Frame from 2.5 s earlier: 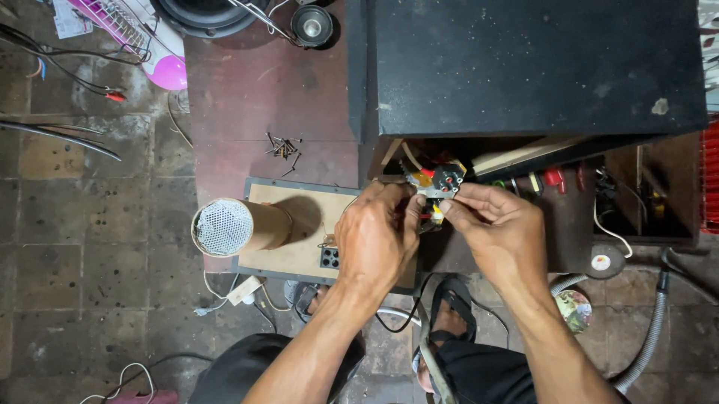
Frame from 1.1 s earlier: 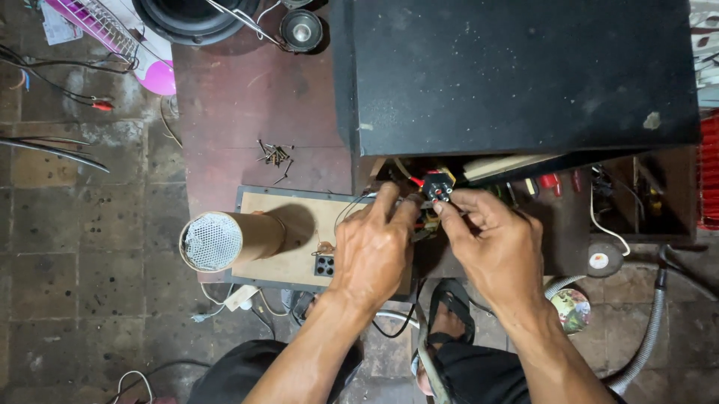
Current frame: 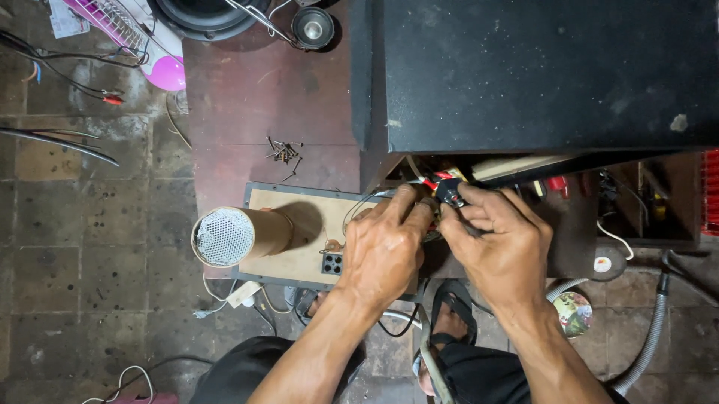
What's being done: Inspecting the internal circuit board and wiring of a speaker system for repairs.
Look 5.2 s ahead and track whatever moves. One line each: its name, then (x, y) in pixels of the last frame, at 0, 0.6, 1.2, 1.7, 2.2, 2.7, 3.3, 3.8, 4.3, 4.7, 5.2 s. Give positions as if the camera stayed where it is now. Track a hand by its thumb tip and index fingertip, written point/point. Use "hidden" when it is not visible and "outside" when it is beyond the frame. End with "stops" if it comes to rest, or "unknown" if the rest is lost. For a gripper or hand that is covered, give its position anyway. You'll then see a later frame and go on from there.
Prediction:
left hand: (412, 222)/(427, 216) (404, 223)/(418, 216) (404, 229)/(418, 213) (401, 229)/(419, 210) (401, 226)/(418, 214) (442, 217)/(427, 172) (427, 210)/(430, 179) (393, 218)/(420, 174) (385, 226)/(416, 177) stops
right hand: (447, 209)/(461, 189) (447, 220)/(451, 176) (453, 218)/(445, 184) (456, 216)/(447, 180) (451, 214)/(449, 174) (459, 214)/(466, 174) (427, 238)/(474, 169) (417, 237)/(470, 181) (416, 234)/(470, 178) (418, 235)/(468, 176) (422, 234)/(470, 175)

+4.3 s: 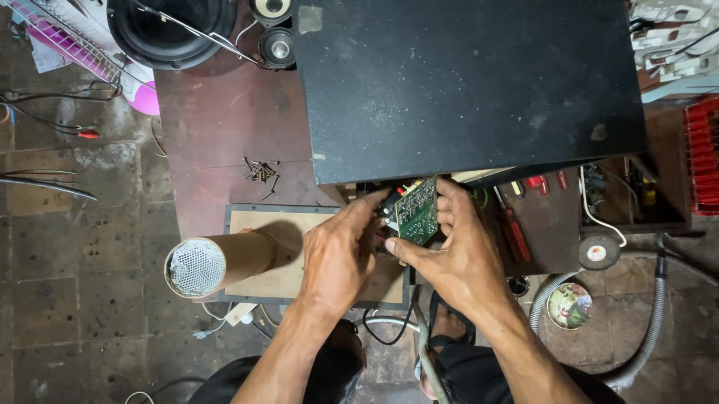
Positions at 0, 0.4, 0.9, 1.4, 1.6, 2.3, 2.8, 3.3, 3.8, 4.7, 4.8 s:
green circuit board with audio jacks: (415, 212) (414, 212) (414, 211) (413, 210) (413, 211) (415, 210) (407, 210) (404, 215) (403, 223) (413, 236) (413, 237)
speaker back panel with cardboard port tube: (301, 254) (301, 254) (301, 254) (301, 254) (301, 254) (301, 254) (301, 254) (301, 254) (305, 266) (292, 296) (293, 295)
left hand: (358, 240)/(384, 190) (364, 232)/(384, 188) (362, 237)/(384, 189) (391, 230)/(385, 191) (392, 227)/(386, 192) (380, 232)/(392, 194) (358, 244)/(378, 205) (168, 278)/(175, 268) (210, 293)/(221, 303) (177, 311)/(179, 386) (175, 311)/(176, 384)
right hand: (389, 246)/(440, 185) (391, 246)/(439, 183) (394, 246)/(440, 181) (400, 245)/(438, 184) (408, 247)/(437, 184) (409, 245)/(435, 181) (407, 245)/(434, 180) (401, 252)/(428, 188) (387, 267)/(434, 196) (398, 279)/(441, 199) (396, 281)/(443, 199)

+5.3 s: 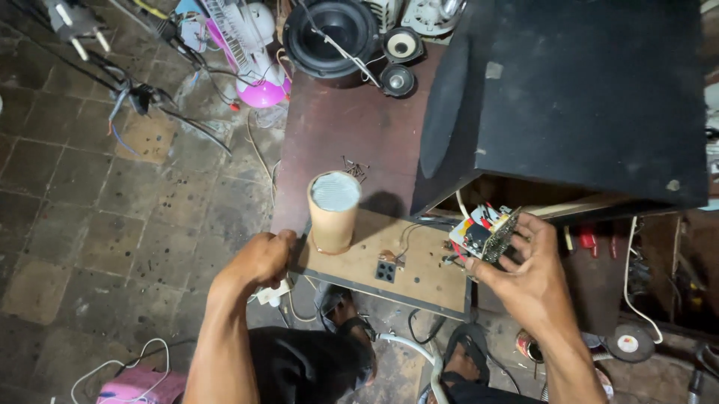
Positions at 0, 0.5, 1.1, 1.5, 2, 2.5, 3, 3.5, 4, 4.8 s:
green circuit board with audio jacks: (488, 236) (485, 235) (481, 244) (476, 251) (472, 255) (469, 255) (477, 250) (478, 247) (485, 243) (483, 240)
left hand: (288, 236)/(284, 262) (304, 246)/(302, 267) (306, 246)/(304, 266) (295, 259)/(303, 277) (291, 273)/(294, 273) (298, 252)/(296, 267) (310, 263)/(293, 273) (401, 261)/(424, 284) (474, 273)/(461, 261) (469, 259)/(453, 264)
right hand: (467, 263)/(518, 218) (469, 265)/(517, 221) (460, 273)/(516, 226) (450, 274)/(507, 229) (443, 279)/(502, 237) (441, 279)/(502, 236) (455, 277)/(508, 229) (463, 277)/(505, 229) (469, 273)/(513, 226) (470, 267)/(503, 223)

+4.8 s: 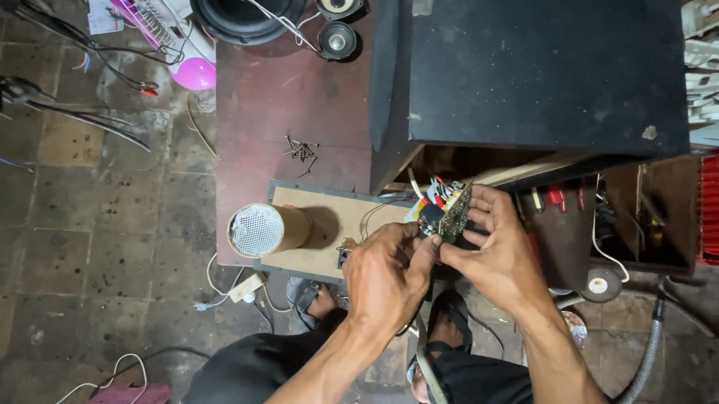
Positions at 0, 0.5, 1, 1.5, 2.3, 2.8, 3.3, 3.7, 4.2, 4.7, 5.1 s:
green circuit board with audio jacks: (445, 214) (443, 211) (445, 206) (440, 209) (419, 212) stops
left hand: (431, 239)/(415, 245) (434, 237)/(422, 233) (431, 243)/(430, 221) (417, 227)/(414, 215) (389, 223)/(393, 229) (389, 217)/(392, 235) (391, 228)/(389, 246) stops
right hand: (434, 246)/(466, 192) (432, 243)/(463, 189) (436, 241)/(465, 187) (423, 234)/(466, 179) (404, 236)/(445, 183) (409, 242)/(449, 184) (406, 240)/(448, 184) (406, 241)/(449, 183) stops

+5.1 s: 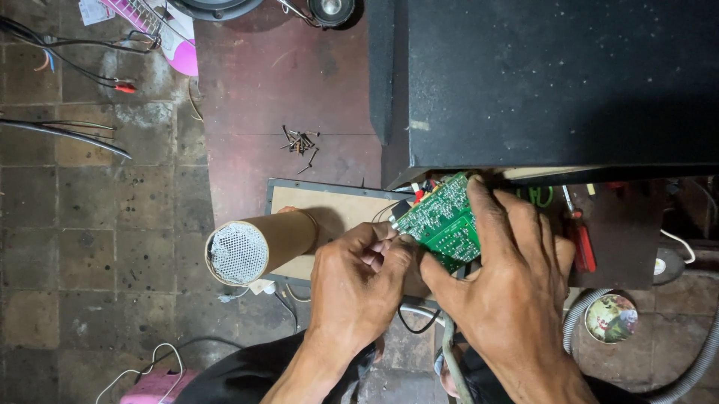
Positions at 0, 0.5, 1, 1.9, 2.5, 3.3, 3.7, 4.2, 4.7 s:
green circuit board with audio jacks: (443, 221) (443, 221) (442, 221) (441, 222) (440, 223) (448, 220) (454, 224) (462, 226) (465, 222)
left hand: (400, 243)/(397, 263) (403, 245)/(400, 262) (406, 247)/(399, 264) (411, 248)/(405, 259) (419, 240)/(406, 257) (418, 245)/(411, 256) (439, 259)/(421, 257) (449, 270)/(444, 269) (457, 268)/(440, 249)
right hand: (429, 261)/(473, 182) (428, 260)/(472, 183) (423, 260)/(473, 182) (425, 259)/(473, 184) (424, 255)/(470, 185) (427, 259)/(482, 176) (462, 248)/(481, 180) (481, 260)/(487, 189) (491, 249)/(499, 182)

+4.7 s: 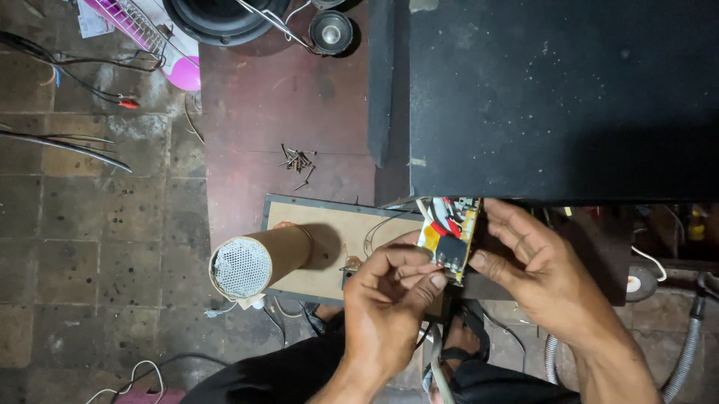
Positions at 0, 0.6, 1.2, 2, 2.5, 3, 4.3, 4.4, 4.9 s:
left hand: (445, 280)/(429, 263) (436, 268)/(424, 251) (430, 263)/(420, 246) (424, 261)/(416, 242) (437, 269)/(427, 256) (445, 274)/(435, 256) (459, 281)/(449, 258) (456, 279)/(448, 255) (448, 272)/(445, 250)
right hand: (476, 263)/(483, 201) (463, 259)/(476, 197) (461, 252)/(474, 196) (455, 248)/(474, 197) (468, 257)/(479, 196) (474, 261)/(481, 197) (480, 258)/(483, 198) (479, 258)/(481, 197) (473, 279)/(488, 192)

